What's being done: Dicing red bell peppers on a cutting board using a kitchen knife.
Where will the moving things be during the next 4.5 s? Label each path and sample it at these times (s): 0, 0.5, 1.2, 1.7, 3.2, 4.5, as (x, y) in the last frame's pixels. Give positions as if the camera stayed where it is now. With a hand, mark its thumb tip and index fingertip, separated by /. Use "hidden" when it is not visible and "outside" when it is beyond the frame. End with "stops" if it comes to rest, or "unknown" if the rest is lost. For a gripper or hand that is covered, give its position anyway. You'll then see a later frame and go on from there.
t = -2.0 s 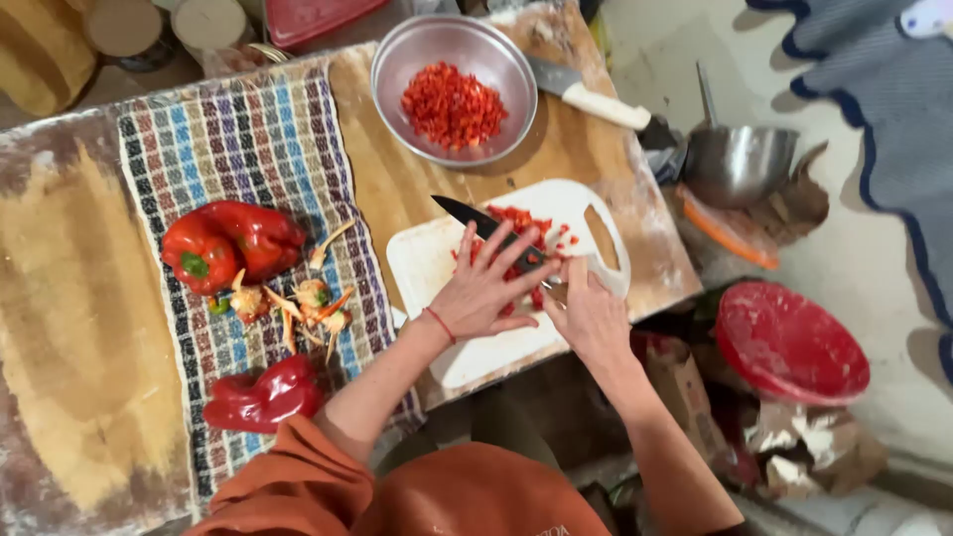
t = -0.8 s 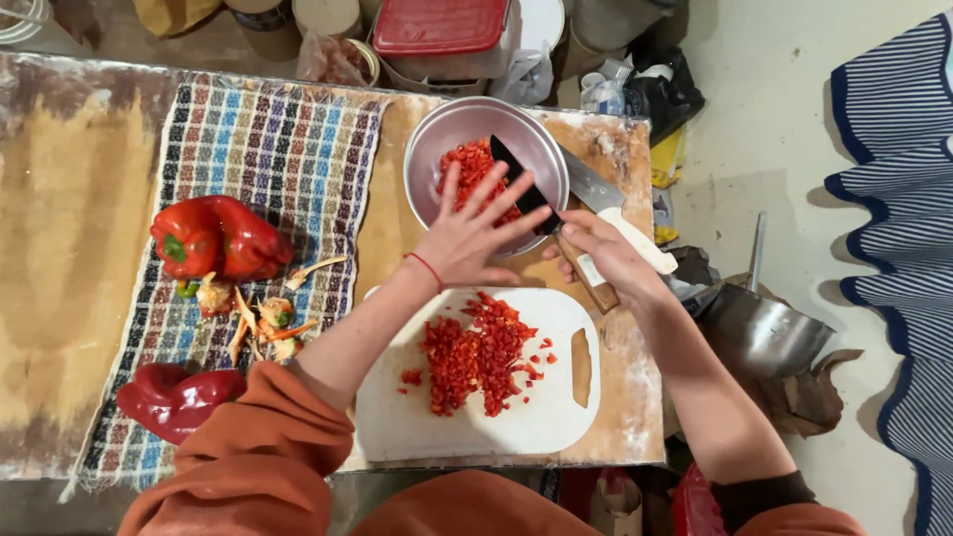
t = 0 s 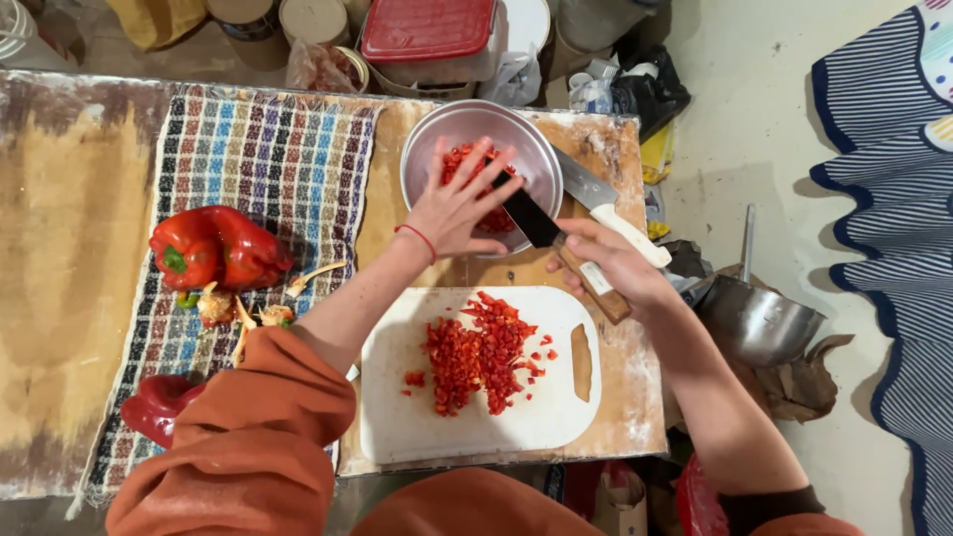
black-bladed knife with wooden handle: (551, 238) (547, 250) (586, 334) (580, 383) (567, 409) (460, 429)
left hand: (504, 257)/(522, 175) (410, 128)/(496, 172) (438, 255)/(448, 235) (461, 296)/(483, 280) (458, 325)/(466, 302) (387, 411)/(395, 398)
right hand: (574, 241)/(556, 226) (575, 267)/(557, 245) (587, 368)/(605, 379) (581, 417)/(593, 414) (570, 437)/(582, 434) (464, 459)/(480, 454)

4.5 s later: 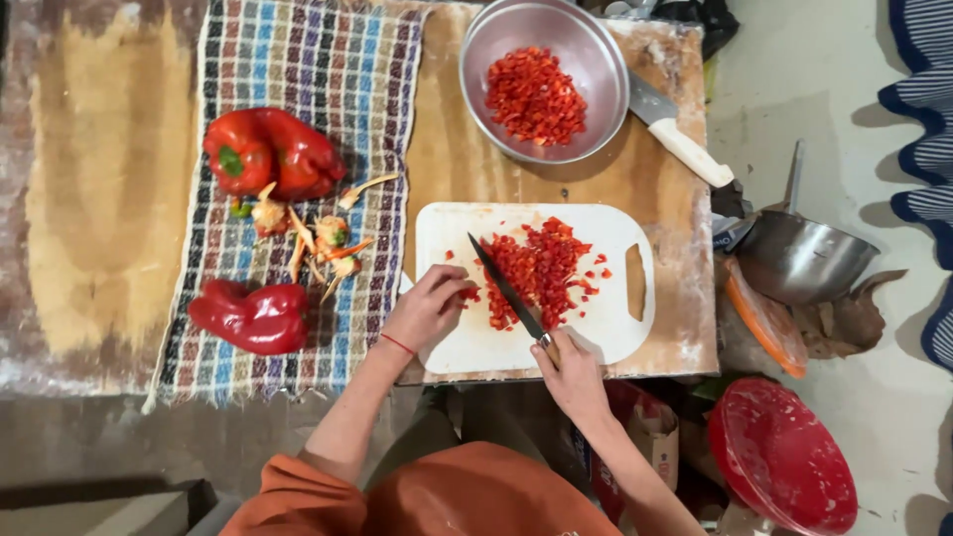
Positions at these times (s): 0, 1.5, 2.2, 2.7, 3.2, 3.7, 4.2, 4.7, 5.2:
black-bladed knife with wooden handle: (529, 322) (488, 319) (484, 322) (487, 320) (498, 305) (577, 314) (615, 322) (623, 304) (673, 268)
left hand: (458, 300)/(467, 287) (458, 287)/(456, 279) (450, 284)/(447, 276) (448, 286)/(445, 279) (450, 292)/(448, 285) (487, 267)/(494, 256) (444, 313)/(433, 300) (439, 314)/(420, 294) (435, 335)/(438, 306)
right hand: (535, 349)/(549, 345) (497, 351)/(512, 350) (494, 352)/(509, 349) (494, 349)/(508, 347) (508, 338)/(520, 338) (579, 344)/(597, 343) (624, 344)/(638, 334) (634, 328)/(647, 317) (692, 297)/(701, 286)

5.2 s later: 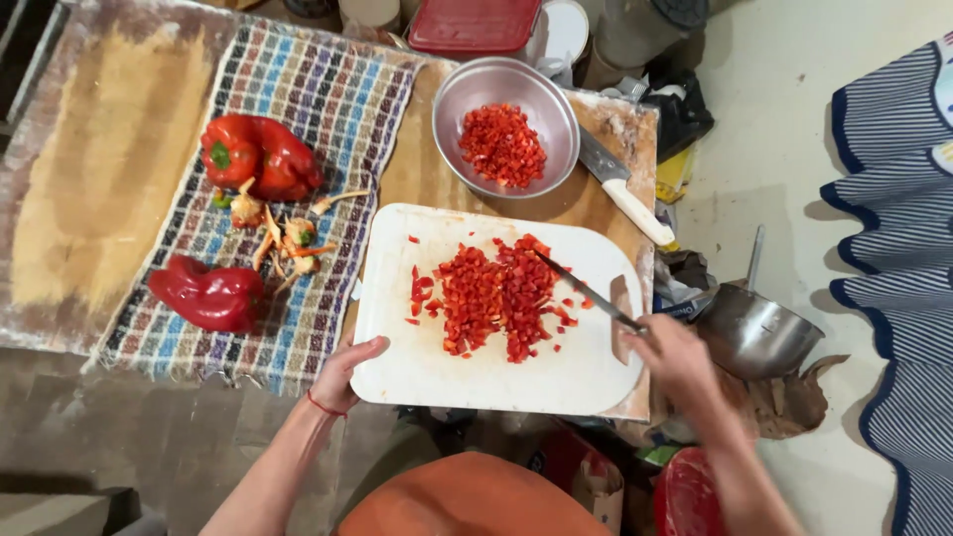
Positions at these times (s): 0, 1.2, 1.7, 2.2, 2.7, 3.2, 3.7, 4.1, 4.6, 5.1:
black-bladed knife with wooden handle: (614, 311) (572, 154) (568, 102) (643, 154) (607, 109) (582, 218) (587, 190) (588, 148) (562, 224) (564, 195)
white plastic cutting board: (499, 311) (475, 189) (483, 195) (484, 201) (480, 212) (516, 208) (520, 204) (519, 208) (532, 203) (534, 209)
pile of diced red pepper: (496, 295) (467, 183) (460, 192) (463, 199) (462, 211) (495, 204) (496, 192) (482, 187) (492, 188) (499, 167)
left hand: (381, 341)/(392, 317) (363, 223)/(371, 202) (368, 228)/(370, 209) (365, 228)/(375, 209) (360, 231)/(369, 209) (398, 214)/(406, 204) (403, 204)/(417, 196) (403, 209)/(414, 202) (412, 188)/(436, 197) (413, 195)/(437, 200)
right hand: (627, 339)/(638, 332) (597, 144)/(596, 140) (587, 98)/(589, 93) (666, 152)/(659, 141) (631, 106)/(623, 98) (612, 214)/(609, 212) (614, 187)/(608, 181) (608, 148)/(605, 140) (592, 224)/(582, 223) (584, 198)/(582, 192)

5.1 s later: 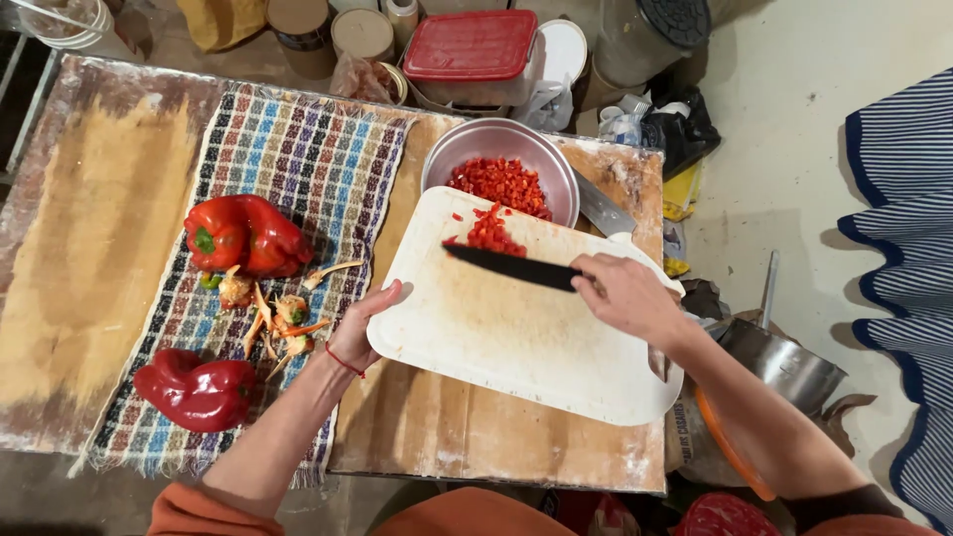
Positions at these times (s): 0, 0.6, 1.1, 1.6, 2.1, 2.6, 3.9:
black-bladed knife with wooden handle: (557, 277) (547, 241) (586, 218) (569, 207) (580, 278) (654, 394) (402, 428)
white plastic cutting board: (524, 305) (527, 319) (509, 322) (477, 329) (458, 383) (467, 401) (486, 383)
dark red bell pepper: (195, 392) (195, 392) (195, 392) (195, 392) (195, 392) (195, 392) (218, 386)
pile of diced red pepper: (490, 229) (498, 195) stops
left hand: (396, 283)/(424, 280) (397, 287)/(426, 282) (375, 299)/(403, 293) (328, 324)/(357, 309) (316, 403)/(342, 382) (352, 434)/(363, 405) (205, 436)/(212, 372)
right hand: (578, 282)/(576, 273) (570, 247)/(571, 241) (606, 225)/(606, 213) (589, 218)/(590, 204) (594, 288)/(587, 268) (670, 417)/(664, 385) (416, 456)/(412, 419)

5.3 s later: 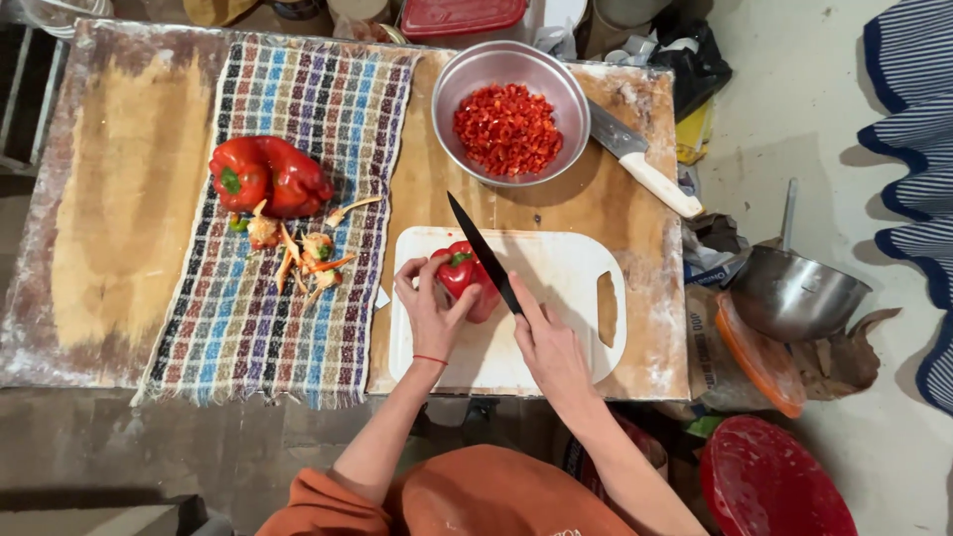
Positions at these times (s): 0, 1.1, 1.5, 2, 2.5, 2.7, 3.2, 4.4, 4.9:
black-bladed knife with wooden handle: (505, 287) (502, 320) (508, 335) (510, 339) (532, 359) (531, 358) (523, 352) (543, 351) (524, 338)
dark red bell pepper: (465, 281) (464, 277) (460, 274) (453, 267) (473, 284) (471, 281) (475, 289) (490, 294) (484, 288)
left hand: (479, 290)/(444, 259) (466, 277)/(446, 256) (451, 265)/(434, 249) (424, 243)/(415, 235) (443, 253)/(436, 250) (441, 254)/(434, 251) (483, 307)/(464, 260) (497, 323)/(490, 270) (484, 319)/(475, 269)
right hand: (519, 323)/(516, 276) (524, 367)/(518, 324) (537, 395)/(529, 348) (542, 398)/(531, 351) (565, 418)/(552, 368) (566, 419)/(551, 368) (558, 408)/(544, 359) (566, 385)/(552, 332) (546, 387)/(541, 335)

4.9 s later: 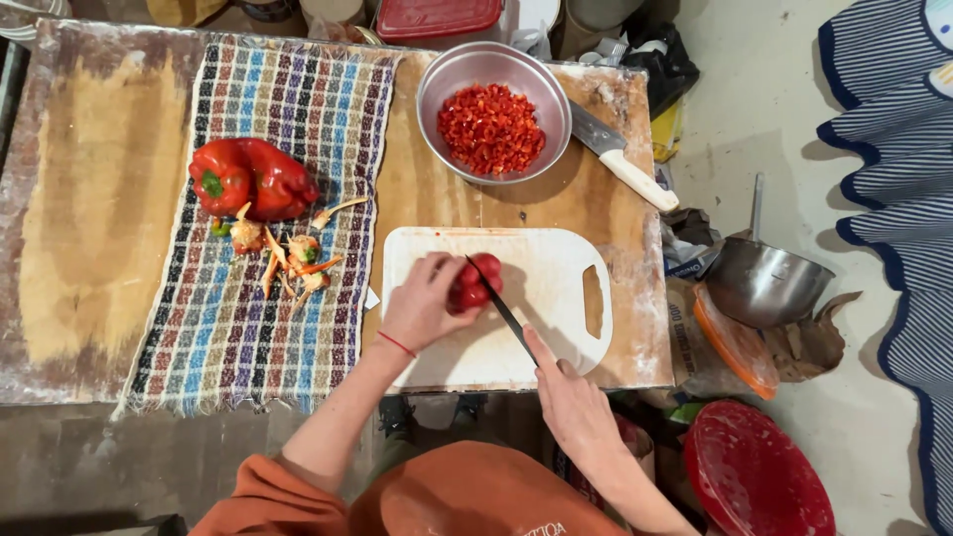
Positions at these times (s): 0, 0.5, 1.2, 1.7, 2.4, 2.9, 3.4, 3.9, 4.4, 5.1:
black-bladed knife with wooden handle: (517, 329) (478, 297) (472, 287) (467, 274) (475, 281) (562, 289) stops
dark red bell pepper: (474, 283) (455, 270) (434, 246) (421, 230) (421, 236) (438, 271) (453, 285) (460, 292) (464, 296) (300, 304)
left hand: (476, 312)/(466, 263) (456, 291)/(436, 248) (424, 249)/(400, 215) (400, 217)/(381, 199) (415, 239)/(389, 200) (425, 287)/(413, 232) (437, 309)/(436, 251) (423, 318)/(418, 264) (421, 322)/(407, 272) (256, 348)/(217, 306)
right hand: (539, 376)/(533, 325) (496, 341)/(487, 295) (510, 345)/(491, 298) (508, 330)/(482, 284) (532, 331)/(492, 286) (579, 327)/(555, 290) (473, 303)/(458, 248) (495, 307)/(507, 258) (508, 312)/(527, 268) (359, 299)/(356, 249)

